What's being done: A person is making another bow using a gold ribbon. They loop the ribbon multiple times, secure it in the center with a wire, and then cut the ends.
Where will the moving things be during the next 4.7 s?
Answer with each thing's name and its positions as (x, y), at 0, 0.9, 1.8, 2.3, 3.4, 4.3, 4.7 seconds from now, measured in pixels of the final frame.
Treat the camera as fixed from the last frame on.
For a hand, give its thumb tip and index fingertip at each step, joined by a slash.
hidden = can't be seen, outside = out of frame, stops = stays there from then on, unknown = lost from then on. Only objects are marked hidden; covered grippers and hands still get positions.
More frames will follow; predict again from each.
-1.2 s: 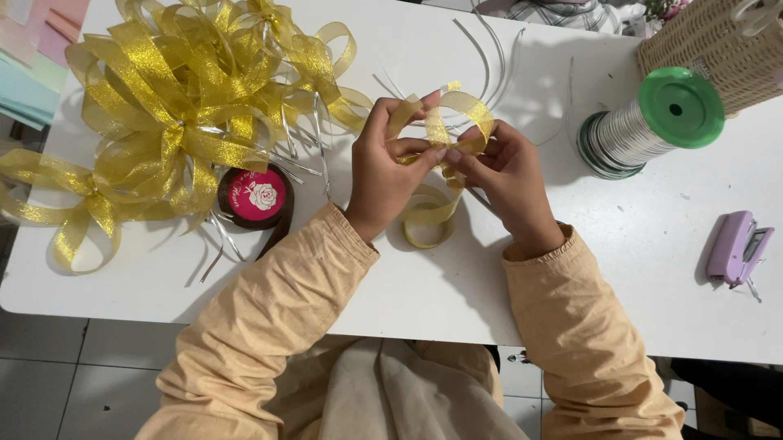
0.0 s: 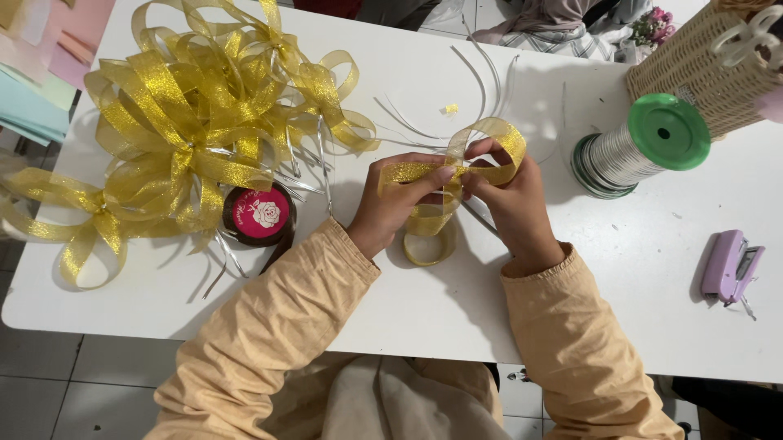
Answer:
gold ribbon with coiled end: (455, 174) (461, 185) (453, 170) (450, 171) (464, 196) (450, 175) (451, 185)
left hand: (455, 171)/(450, 158) (460, 189)/(460, 178) (455, 177)/(444, 166) (456, 178)/(447, 165) (468, 203)/(465, 197) (461, 186)/(458, 171) (460, 186)/(454, 176)
right hand: (459, 179)/(473, 155) (533, 136)/(524, 156) (525, 159)/(522, 140) (543, 142)/(530, 154) (570, 149)/(568, 166) (462, 172)/(486, 159) (456, 179)/(480, 155)

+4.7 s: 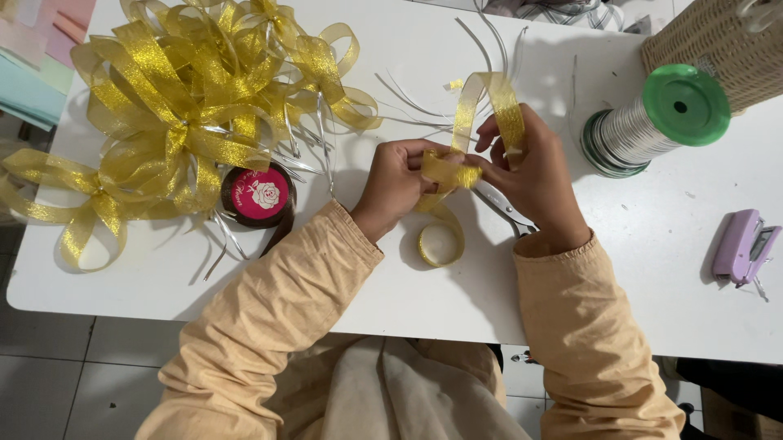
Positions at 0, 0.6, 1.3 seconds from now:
gold ribbon with coiled end: (455, 165) (467, 179) (448, 145)
left hand: (465, 166)/(458, 156) (466, 175)/(468, 172) (460, 148)/(456, 146)
right hand: (460, 159)/(485, 133) (589, 108)/(568, 102) (464, 148)/(475, 172)

